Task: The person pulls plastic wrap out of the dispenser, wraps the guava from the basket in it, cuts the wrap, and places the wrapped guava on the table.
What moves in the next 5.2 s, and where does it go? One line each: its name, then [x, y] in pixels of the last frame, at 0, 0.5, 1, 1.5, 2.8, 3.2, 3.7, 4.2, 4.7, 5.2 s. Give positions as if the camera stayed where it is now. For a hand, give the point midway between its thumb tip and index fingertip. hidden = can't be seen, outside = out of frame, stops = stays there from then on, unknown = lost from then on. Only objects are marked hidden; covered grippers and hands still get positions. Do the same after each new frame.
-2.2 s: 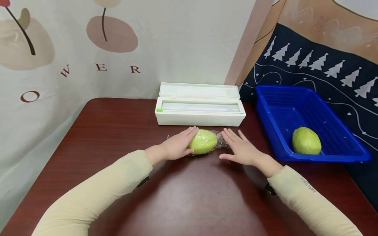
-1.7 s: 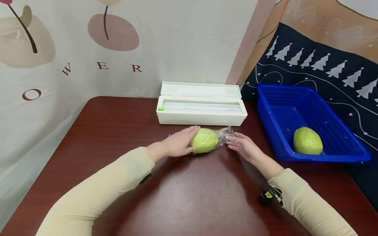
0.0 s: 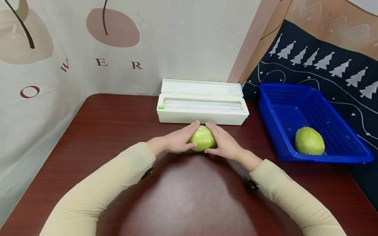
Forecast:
left hand: [192, 133] [169, 138] [176, 130] [176, 119] [189, 137] [184, 140] [190, 138] [187, 139] [187, 141] [185, 136]

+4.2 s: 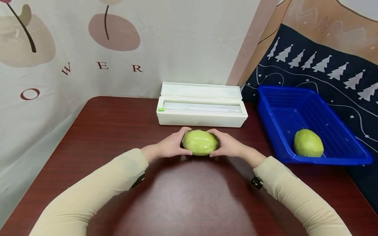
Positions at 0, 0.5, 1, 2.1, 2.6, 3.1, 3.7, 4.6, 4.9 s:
green guava in plastic wrap: [200, 142] [201, 142] [200, 143] [200, 142] [200, 144] [196, 144] [196, 138] [162, 110] [151, 105]
left hand: [187, 141] [186, 143] [184, 138] [186, 140] [185, 147] [186, 139] [183, 135] [150, 106] [139, 101]
right hand: [202, 144] [205, 144] [206, 139] [207, 136] [202, 138] [199, 140] [198, 136] [164, 108] [152, 104]

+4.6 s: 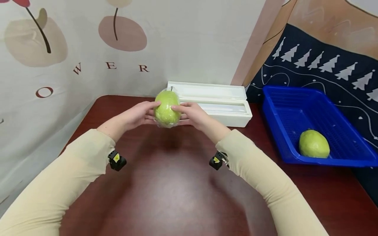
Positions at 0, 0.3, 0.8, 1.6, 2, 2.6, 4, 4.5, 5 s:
green guava in plastic wrap: [167, 108] [156, 103] [142, 102] [143, 114] [142, 115] [146, 111] stops
left hand: [155, 105] [145, 100] [133, 99] [132, 110] [131, 110] [136, 94] [166, 109] [166, 106] [167, 100]
right hand: [169, 107] [157, 103] [144, 105] [142, 117] [150, 120] [198, 121] [239, 109] [239, 107] [241, 104]

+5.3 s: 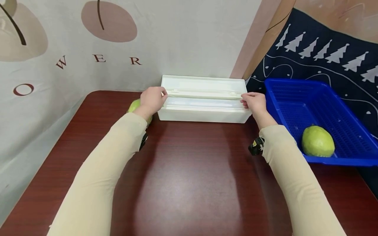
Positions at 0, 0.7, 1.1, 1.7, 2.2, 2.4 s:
clear plastic wrap sheet: [204, 102] [204, 101] [205, 100] [206, 95] [209, 90] hidden
left hand: [161, 96] [161, 92] [162, 88] [158, 78] [154, 70] unknown
right hand: [238, 96] [238, 96] [239, 95] [246, 89] [255, 81] unknown

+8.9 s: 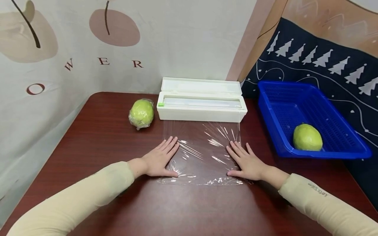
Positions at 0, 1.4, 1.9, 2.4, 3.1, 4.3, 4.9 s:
bare green guava: [308, 138] [308, 138] hidden hidden [288, 106] [211, 134] [206, 142]
right hand: [223, 160] [314, 127] unknown

